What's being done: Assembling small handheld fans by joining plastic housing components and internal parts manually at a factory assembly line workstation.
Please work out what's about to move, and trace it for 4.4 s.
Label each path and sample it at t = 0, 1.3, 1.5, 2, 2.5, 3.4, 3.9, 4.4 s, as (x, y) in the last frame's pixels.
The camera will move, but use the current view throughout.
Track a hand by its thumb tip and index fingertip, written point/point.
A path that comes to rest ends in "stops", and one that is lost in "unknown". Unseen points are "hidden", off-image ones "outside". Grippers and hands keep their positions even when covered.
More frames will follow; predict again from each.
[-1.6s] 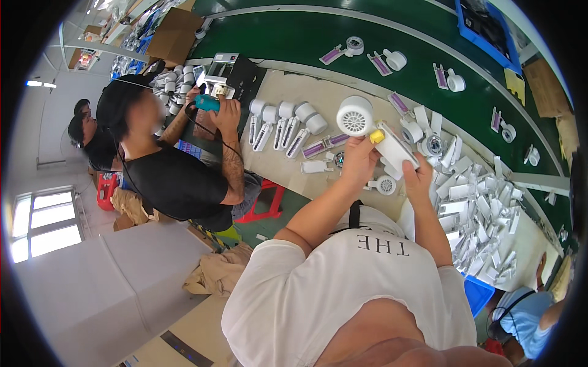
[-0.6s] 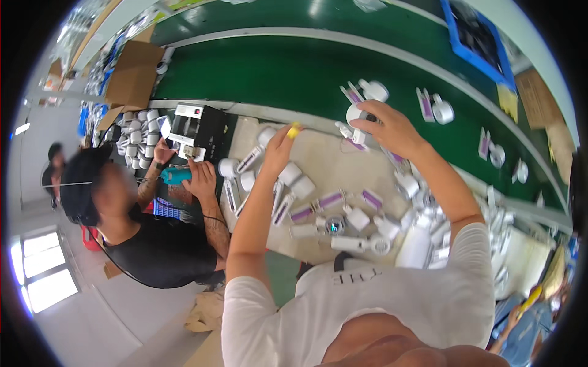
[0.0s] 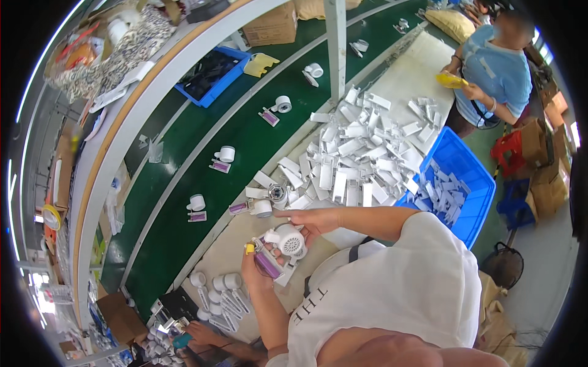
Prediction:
white handheld fan with purple battery: (280, 250) (309, 253) (301, 254) (267, 249) (263, 258) (252, 275) (238, 271) (215, 248)
white plastic handle cover: hidden hidden hidden hidden (324, 229) (274, 263) (264, 255) hidden
left hand: (247, 246)/(258, 240) (313, 269)/(305, 260) (302, 266)/(305, 266) (268, 254)/(274, 242) (268, 258)/(269, 248) (265, 268)/(256, 259) (246, 268)/(239, 257) (226, 254)/(219, 254)
right hand: (292, 228)/(276, 218) (319, 253)/(292, 246) (310, 253)/(291, 240) (327, 178)/(314, 179) (336, 229)/(324, 220) (288, 267)/(264, 255) (272, 249)/(280, 247) (262, 241)/(253, 232)

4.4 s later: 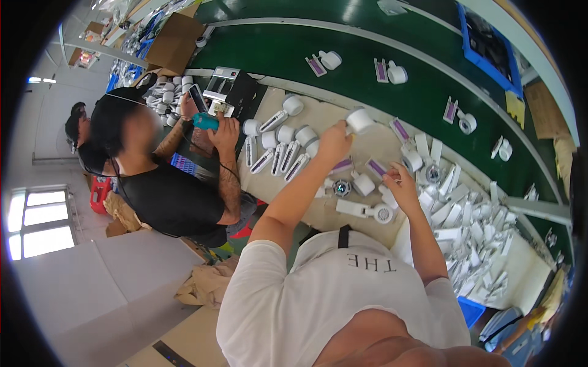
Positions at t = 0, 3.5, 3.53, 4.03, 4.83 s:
white handheld fan with purple battery: (355, 124) (335, 120) stops
white handheld fan with purple battery: (324, 62) (402, 260) (401, 260) (406, 225) (394, 202)
left hand: (351, 138)/(346, 129) (381, 263)/(382, 250) (380, 263)/(382, 249) (402, 226)/(408, 226) (393, 204)/(398, 195)
right hand: (384, 178)/(389, 164) (405, 269)/(406, 243) (403, 269)/(405, 243) (443, 236)/(447, 222) (400, 228)/(420, 207)

